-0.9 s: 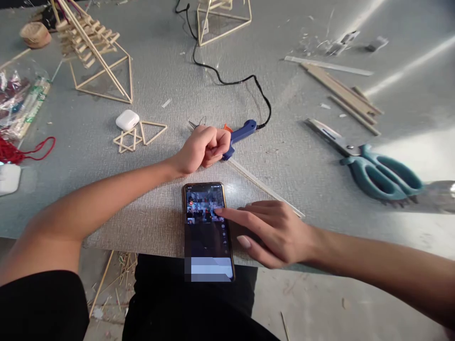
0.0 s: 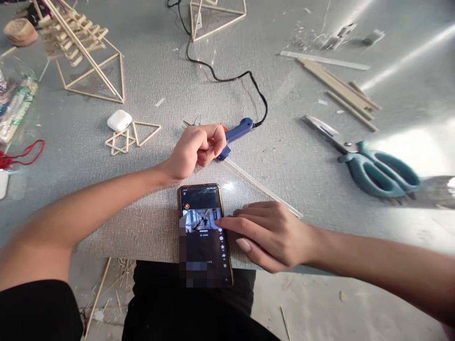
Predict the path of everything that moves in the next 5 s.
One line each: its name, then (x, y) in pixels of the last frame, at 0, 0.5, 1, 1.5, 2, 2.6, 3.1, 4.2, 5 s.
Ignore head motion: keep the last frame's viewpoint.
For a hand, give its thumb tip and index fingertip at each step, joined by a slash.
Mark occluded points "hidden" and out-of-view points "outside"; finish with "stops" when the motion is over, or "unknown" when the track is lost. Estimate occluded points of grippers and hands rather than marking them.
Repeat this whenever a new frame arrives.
left hand: (215, 142)/(213, 155) (216, 146)/(210, 164) (216, 147)/(216, 161) (218, 147)/(215, 165) (220, 147)/(215, 167) (221, 147)/(214, 168) (222, 147)/(212, 167) (222, 152)/(214, 167) (221, 153)/(215, 169)
right hand: (240, 242)/(219, 227) (239, 242)/(220, 230) (238, 243)/(219, 231) (240, 245)/(219, 231) (243, 242)/(223, 229) (248, 242)/(240, 245) (250, 252)/(235, 248) (242, 254)/(229, 251) (236, 255)/(230, 253)

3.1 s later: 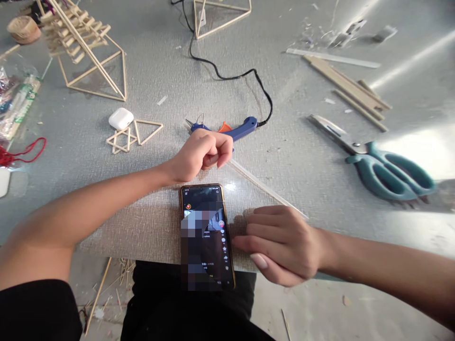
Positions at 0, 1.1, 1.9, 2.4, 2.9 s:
right hand: (253, 255)/(237, 251) (244, 257)/(231, 253) (238, 257)/(232, 255) stops

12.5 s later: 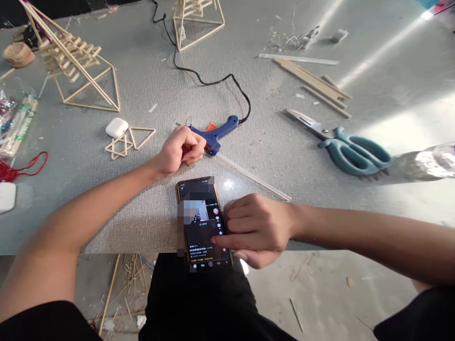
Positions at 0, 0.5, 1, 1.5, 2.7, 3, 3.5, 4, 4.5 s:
left hand: (202, 136)/(183, 156) (205, 136)/(215, 142) (203, 133)/(208, 140) (207, 136)/(207, 152) (208, 140)/(204, 157) (210, 139)/(205, 158) (211, 139)/(204, 159) (210, 141)/(204, 160) (210, 142)/(203, 162)
right hand: (237, 257)/(216, 244) (235, 236)/(211, 225) (249, 265)/(216, 247) (242, 265)/(216, 247) (244, 261)/(215, 245) (243, 262)/(215, 245) (242, 261)/(215, 245) stops

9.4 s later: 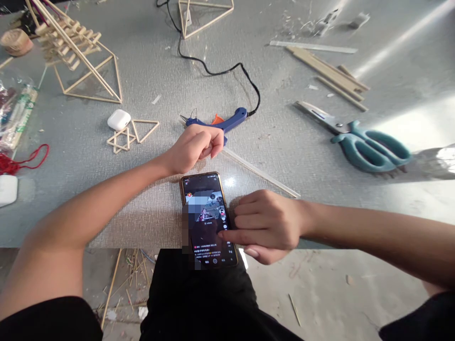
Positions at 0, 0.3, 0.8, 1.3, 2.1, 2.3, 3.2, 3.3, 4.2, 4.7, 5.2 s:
left hand: (218, 137)/(210, 159) (218, 137)/(210, 159) (219, 137)/(211, 159) (219, 136)/(211, 158) (217, 152)/(213, 165) (216, 151)/(221, 153) (220, 148)/(237, 147) (221, 153)/(238, 151) (219, 151)/(237, 151) (216, 153)/(234, 151) (215, 156)/(234, 149)
right hand: (247, 252)/(224, 239) (246, 252)/(223, 239) (244, 253)/(223, 238) (253, 246)/(264, 244) (250, 193)/(227, 170) (248, 193)/(226, 164) (236, 183)/(223, 145) (236, 182)/(223, 145) (235, 181)/(220, 150) (235, 182)/(220, 154) (234, 183)/(220, 154)

